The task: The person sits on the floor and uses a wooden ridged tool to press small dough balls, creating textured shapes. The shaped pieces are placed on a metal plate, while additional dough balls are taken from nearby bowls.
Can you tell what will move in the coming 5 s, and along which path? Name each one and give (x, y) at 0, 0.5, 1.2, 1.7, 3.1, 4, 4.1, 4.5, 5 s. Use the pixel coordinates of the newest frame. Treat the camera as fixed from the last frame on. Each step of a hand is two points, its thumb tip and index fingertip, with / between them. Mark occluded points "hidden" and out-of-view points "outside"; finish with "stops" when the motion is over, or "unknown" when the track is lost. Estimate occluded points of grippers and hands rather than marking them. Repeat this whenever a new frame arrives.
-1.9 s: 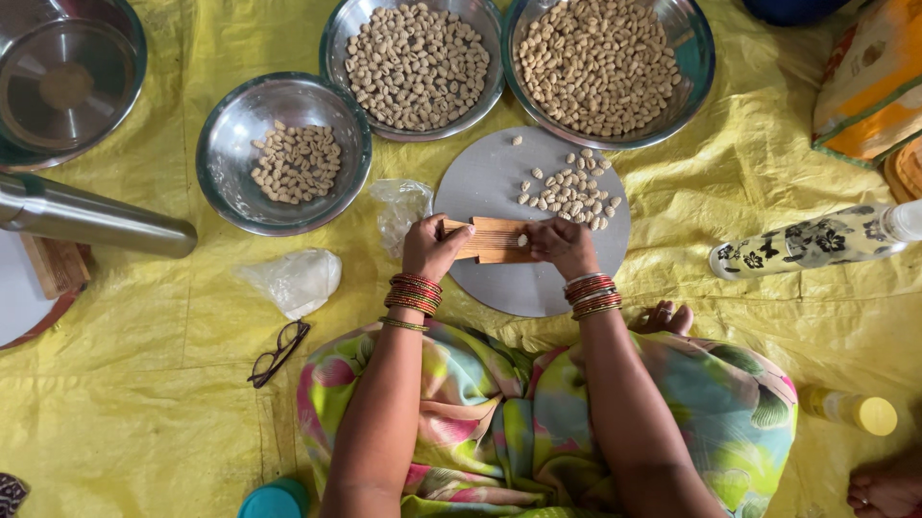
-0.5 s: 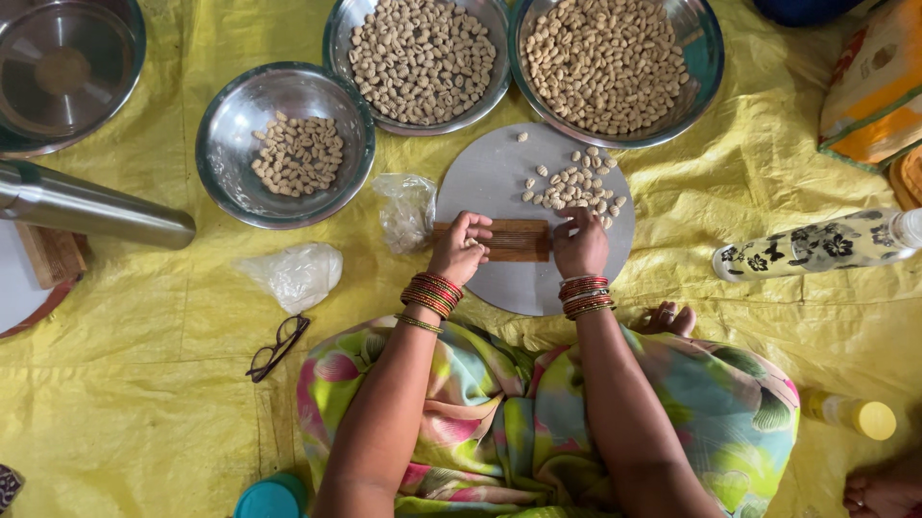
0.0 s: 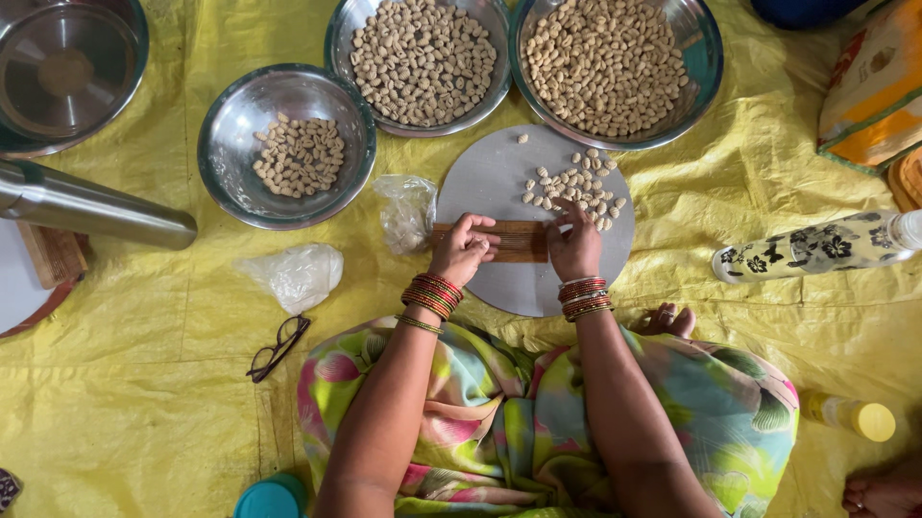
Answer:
small dough piece: hidden hidden hidden (548, 214) (540, 220) (511, 234) stops
left hand: (486, 241)/(492, 223) (495, 248)/(495, 205) (486, 256)/(491, 226) (488, 242)/(492, 232) (457, 240)/(424, 235) (476, 217)/(464, 235) (474, 217)/(461, 235) (472, 216)/(461, 236) (471, 218)/(451, 240)
right hand: (553, 229)/(554, 199) (502, 256)/(492, 234) (504, 249)/(497, 241) (555, 215)/(550, 205) (538, 220)/(533, 225) (514, 235)/(512, 227) (512, 234)/(510, 224) (514, 234)/(515, 227) (524, 234)/(523, 232)

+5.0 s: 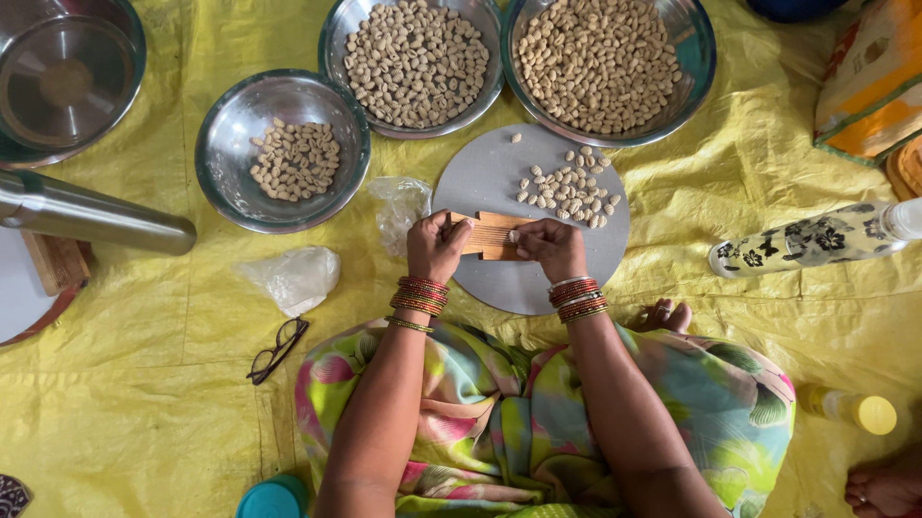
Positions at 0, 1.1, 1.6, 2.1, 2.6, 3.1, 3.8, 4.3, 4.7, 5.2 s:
left hand: (468, 221)/(449, 243) (468, 222)/(458, 239) (462, 220)/(452, 238) (450, 233)/(435, 247) (458, 239)/(452, 234) (490, 239)/(496, 223) (491, 237)/(482, 211) (472, 251)/(461, 198) (441, 219)/(449, 202) (447, 241)/(421, 225)
right hand: (522, 236)/(521, 233) (539, 239)/(535, 234) (532, 229)/(530, 228) (546, 228)/(540, 225) (554, 220)/(548, 196) (493, 262)/(487, 238) (501, 248)/(499, 244) (547, 218)/(544, 206) (543, 219)/(537, 209) (546, 216)/(539, 219)

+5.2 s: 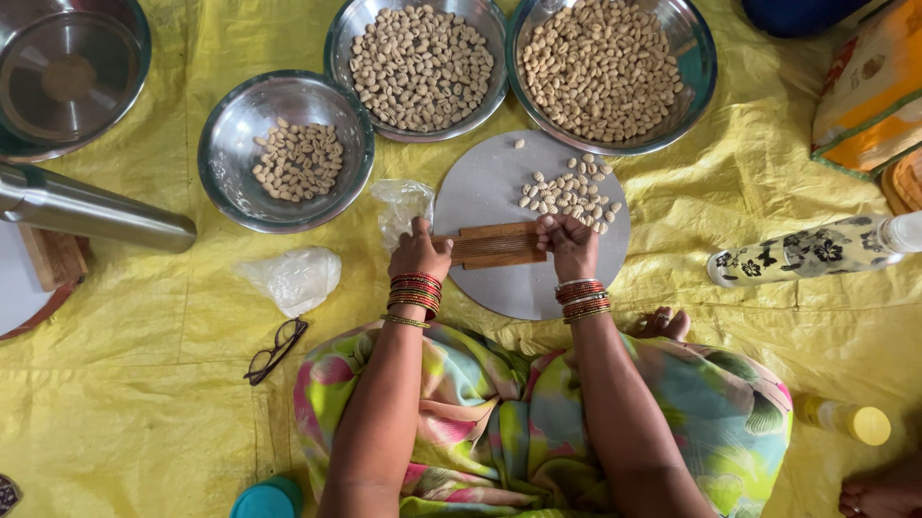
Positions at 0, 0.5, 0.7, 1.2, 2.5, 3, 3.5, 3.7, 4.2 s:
small dough piece: (547, 220) (537, 230) (535, 229) (532, 229) (513, 236) (520, 235) (528, 236) (533, 235) hidden
left hand: (450, 242)/(423, 226) (464, 220)/(443, 235) (465, 217)/(445, 245) (467, 215)/(449, 242) (465, 213)/(446, 242) (462, 214)/(448, 242) (462, 215)/(445, 242) (457, 214)/(437, 240) (448, 221)/(432, 238)
right hand: (548, 218)/(541, 221) (540, 228)/(538, 223) (537, 227)/(535, 225) (539, 227)/(534, 223) (519, 238)/(519, 230) (527, 237)/(525, 231) (537, 238)/(534, 233) (544, 236)/(535, 230) (549, 233)/(545, 226)

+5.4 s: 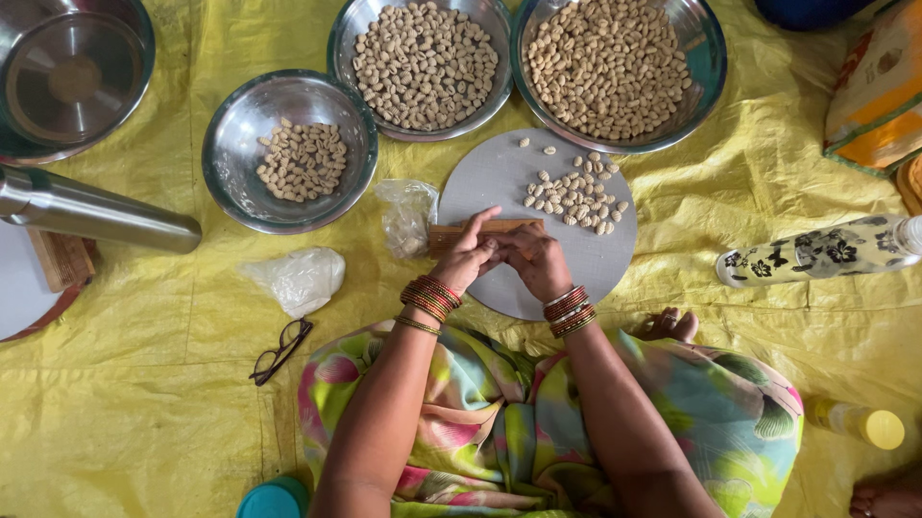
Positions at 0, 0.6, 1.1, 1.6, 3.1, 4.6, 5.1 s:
small dough piece: hidden hidden hidden (559, 208) (548, 217) (514, 235) (518, 234)
left hand: (495, 245)/(498, 210) (490, 247)/(491, 227) (489, 243)/(472, 226) (462, 233)/(445, 209) (444, 234)/(422, 232) (479, 220)/(452, 231) (477, 221)/(451, 234)
right hand: (496, 258)/(490, 237) (503, 254)/(500, 242) (500, 251)/(506, 239) (565, 212)/(570, 197) (551, 215)/(543, 214) (518, 235)/(518, 229) (526, 234)/(525, 231)

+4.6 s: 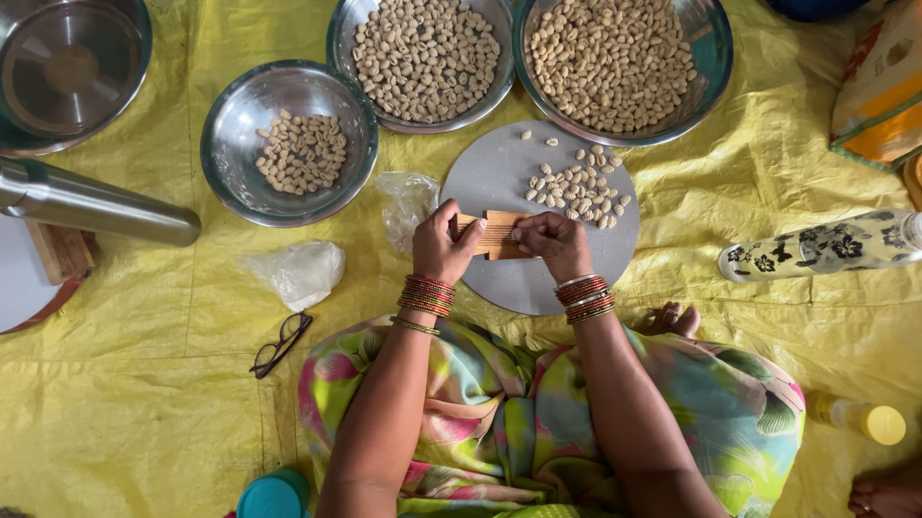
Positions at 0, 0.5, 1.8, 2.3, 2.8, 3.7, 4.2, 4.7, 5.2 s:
small dough piece: (517, 235) (521, 233) (532, 236) (543, 242) (544, 214) (546, 157) stops
left hand: (482, 220)/(455, 230) (480, 220)/(454, 233) (474, 220)/(448, 234) (460, 238)/(436, 242) (456, 236)/(436, 243) (501, 246)/(501, 218) (492, 253)/(497, 228) (492, 247)/(482, 226) (447, 245)/(448, 215)
right hand: (521, 234)/(521, 229) (529, 233)/(528, 230) (546, 227)/(542, 227) (548, 237)/(542, 230) (542, 239)/(545, 235) (502, 261)/(497, 239) (504, 256)/(500, 244) (507, 255)/(508, 243) (547, 221)/(547, 211)

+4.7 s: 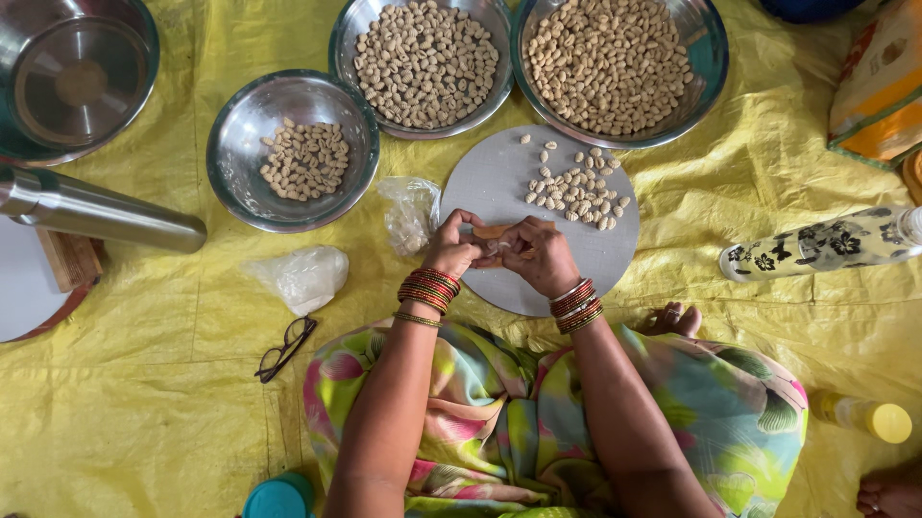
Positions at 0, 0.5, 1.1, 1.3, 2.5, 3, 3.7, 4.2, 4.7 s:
small dough piece: hidden (541, 215) (552, 215) (558, 214) (514, 236) (520, 235) (529, 236) (530, 233) (537, 236)
left hand: (490, 245)/(480, 225) (446, 244)/(447, 215) (457, 246)/(431, 231) (464, 247)/(431, 229) (477, 224)/(454, 239) (477, 224)/(449, 241) (477, 227)/(451, 243) (472, 224)/(448, 237) (461, 233)/(443, 241)
right hand: (504, 254)/(506, 241) (544, 219)/(544, 209) (555, 215)/(556, 208) (562, 209)/(556, 210) (518, 238)/(517, 231) (526, 235)/(526, 231) (539, 238)/(537, 234) (545, 225)/(538, 223) (552, 222)/(549, 217)

